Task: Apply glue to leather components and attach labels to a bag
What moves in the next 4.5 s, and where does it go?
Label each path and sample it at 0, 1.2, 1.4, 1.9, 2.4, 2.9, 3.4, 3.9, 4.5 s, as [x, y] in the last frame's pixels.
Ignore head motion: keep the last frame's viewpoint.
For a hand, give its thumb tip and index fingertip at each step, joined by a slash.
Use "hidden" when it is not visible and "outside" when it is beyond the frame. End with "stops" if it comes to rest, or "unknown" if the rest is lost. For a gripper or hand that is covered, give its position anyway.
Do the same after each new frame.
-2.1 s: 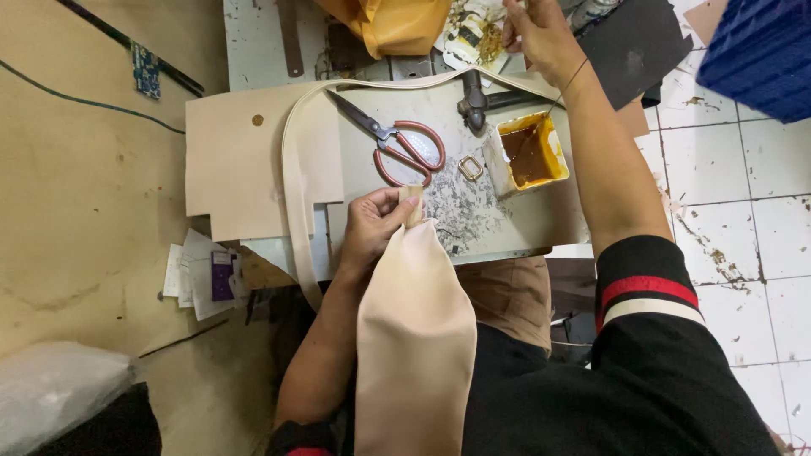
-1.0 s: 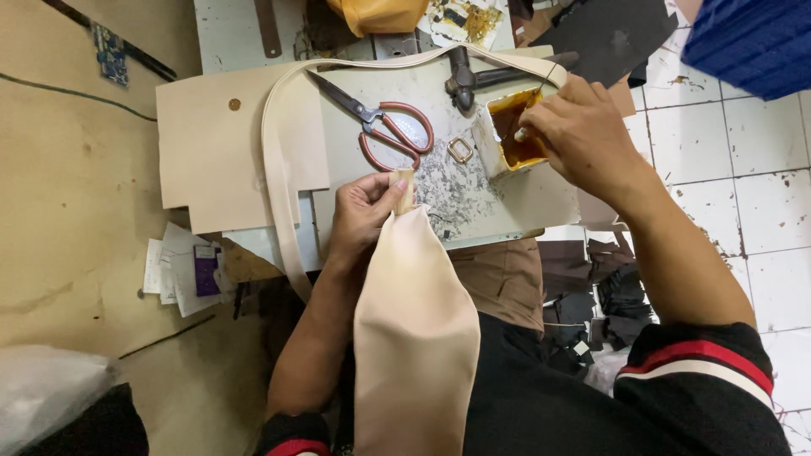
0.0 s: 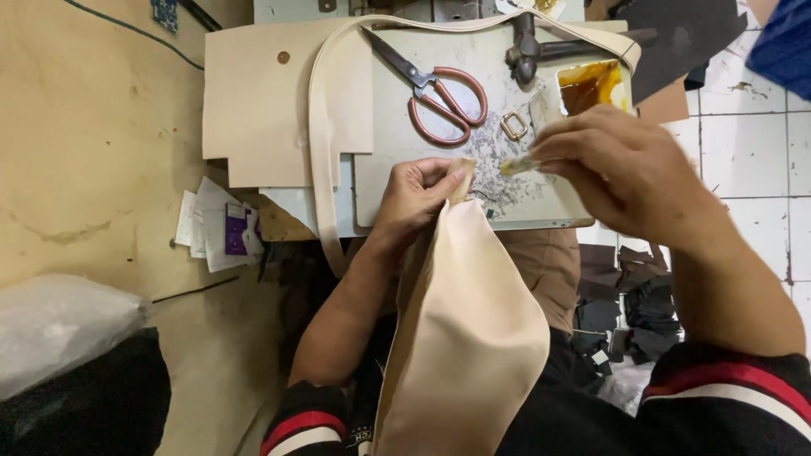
beige leather bag: [464, 323] [456, 318] [455, 319] [441, 317] [440, 317] [440, 317] [433, 318] [437, 320] [444, 324]
small white glue applicator: [522, 165] hidden hidden [469, 153] [468, 134] hidden hidden hidden [443, 154]
right hand: [545, 169]/[535, 159] [480, 165]/[469, 167] [477, 163]/[464, 166] [484, 155]/[478, 161] [473, 148]/[470, 151] [457, 157]/[448, 161] [476, 161]/[469, 165] [475, 160]/[464, 164] [460, 161]/[451, 163]

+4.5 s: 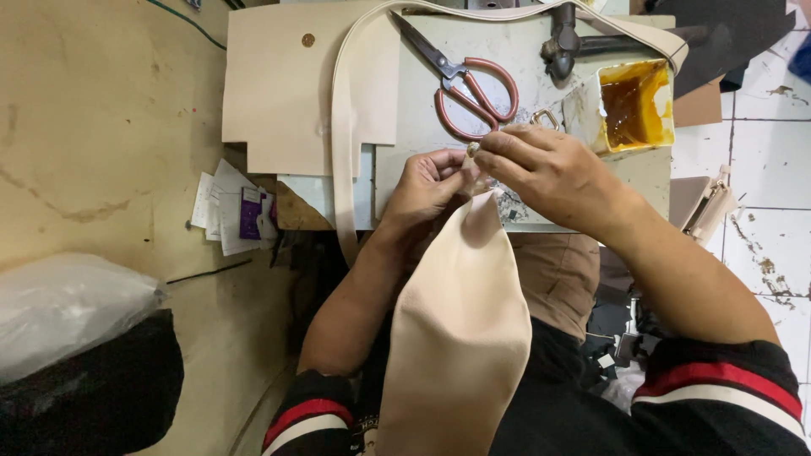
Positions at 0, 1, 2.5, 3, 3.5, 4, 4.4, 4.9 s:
beige leather bag: [460, 324] [462, 323] [455, 323] [462, 318] [461, 306] [445, 328] [482, 352] [473, 333]
small white glue applicator: [474, 149] [479, 144] hidden [758, 125] [671, 160] [569, 158] [560, 155] [522, 107]
left hand: [485, 170]/[487, 159] [485, 168]/[488, 155] [480, 167]/[488, 152] [479, 168]/[488, 156] [479, 166]/[489, 158] [479, 149]/[478, 134] [512, 193]/[509, 172] [494, 174]/[492, 160]
right hand: [492, 157]/[482, 159] [499, 156]/[479, 154] [508, 161]/[495, 153] [775, 150]/[768, 147] [680, 178]/[690, 175] [591, 171]/[601, 170] [572, 169]/[584, 171] [520, 142]/[524, 117]

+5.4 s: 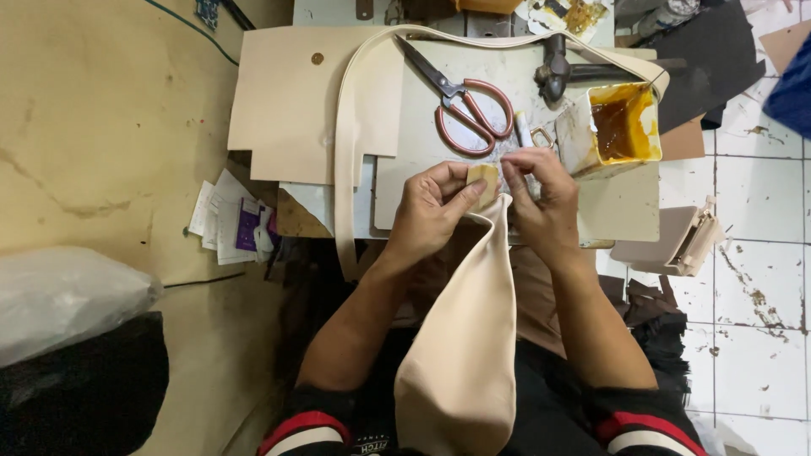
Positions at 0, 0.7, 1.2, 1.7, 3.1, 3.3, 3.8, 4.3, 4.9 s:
beige leather bag: [466, 332] [465, 336] [465, 336] [463, 338] [465, 341] [465, 341] [465, 344] [476, 344] [479, 344]
right hand: [504, 164]/[500, 160] [497, 172]/[493, 172] [492, 178]/[491, 175] [492, 179]/[490, 177] [494, 179]/[490, 180] [495, 182]/[493, 181] [495, 177]/[491, 180] stops

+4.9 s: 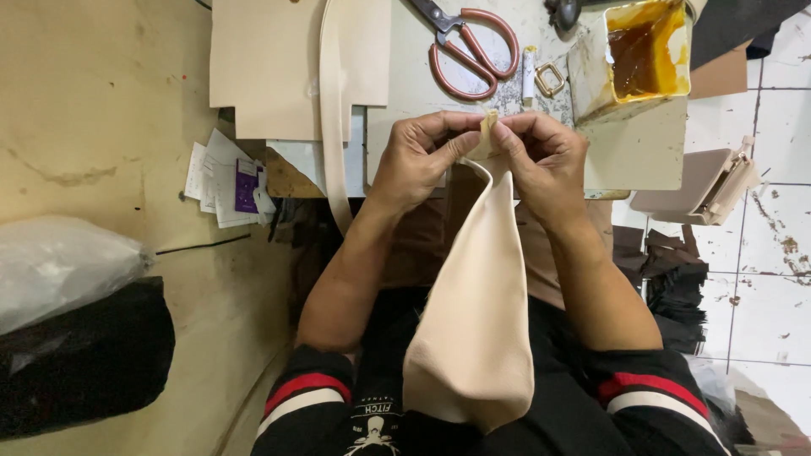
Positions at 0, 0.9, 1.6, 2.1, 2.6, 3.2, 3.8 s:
left hand: [482, 131]/[487, 112] [482, 132]/[482, 124] [475, 132]/[480, 121] [463, 141]/[477, 136] [476, 138]/[481, 127] [483, 135]/[485, 129] [482, 131]/[485, 126]
right hand: [499, 122]/[496, 123] [488, 135]/[487, 136] [488, 132]/[487, 133] [486, 135]/[485, 134] [486, 135]/[487, 141] [482, 140]/[484, 146] [488, 133]/[492, 131]

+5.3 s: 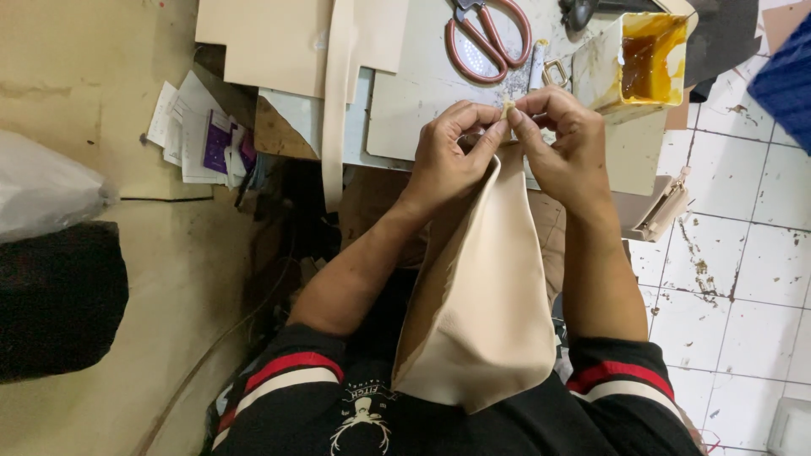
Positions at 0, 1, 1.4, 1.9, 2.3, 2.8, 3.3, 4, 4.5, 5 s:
beige leather bag: [480, 285] [482, 284] [481, 287] [483, 286] [480, 283] [461, 286] stops
red-handled scissors: [469, 8] [469, 8] [469, 8] [469, 8] [469, 8] [477, 6] [607, 126] [587, 147] [599, 138] [514, 38]
left hand: [506, 121]/[509, 122] [512, 120]/[513, 123] [511, 123]/[514, 123] [511, 128]/[516, 124] [513, 125]/[512, 121] [501, 121]/[503, 117] [502, 124]/[508, 108] [507, 124]/[509, 119] [507, 125]/[510, 113] [495, 124]/[501, 106]
right hand: [511, 108]/[511, 109] [515, 112]/[512, 107] [510, 116]/[516, 114] [506, 114]/[512, 118] [560, 90]/[557, 75] [486, 37]/[488, 3] [604, 176]/[610, 110] [592, 192]/[584, 129] [597, 178]/[601, 117] [528, 84]/[528, 27]

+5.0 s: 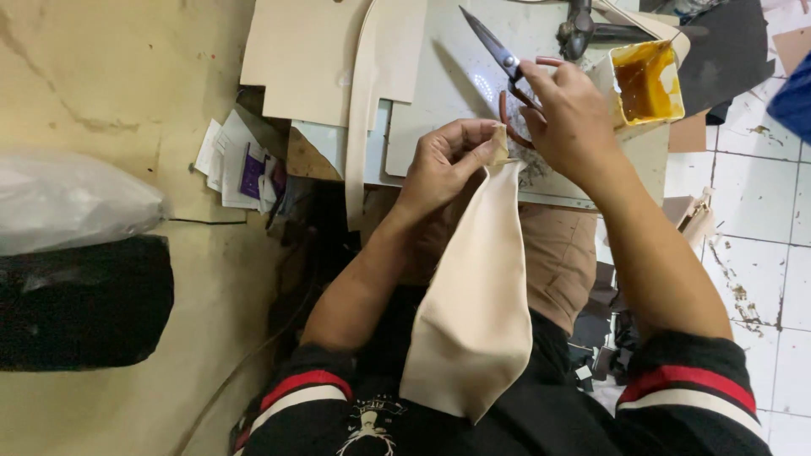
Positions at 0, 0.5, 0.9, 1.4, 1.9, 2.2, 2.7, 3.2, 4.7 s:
beige leather bag: [471, 295] [472, 293] [474, 293] [473, 293] [476, 293] [476, 294] [473, 297] [456, 279] [476, 293]
red-handled scissors: [514, 71] [492, 69] stops
left hand: [496, 143]/[502, 127] [498, 141]/[502, 131] [501, 135]/[504, 130] [493, 134]/[495, 134] [487, 135]/[492, 130] [495, 135]/[497, 124] [497, 134]/[498, 125] [486, 129]/[488, 125] [499, 148]/[498, 130]
right hand: [528, 109]/[524, 61] [508, 91]/[503, 83] [500, 138]/[505, 130] [503, 131]/[504, 133] [502, 136]/[504, 133] [501, 134]/[504, 132] [501, 140]/[500, 134] [519, 137]/[515, 133] [518, 139]/[512, 137]

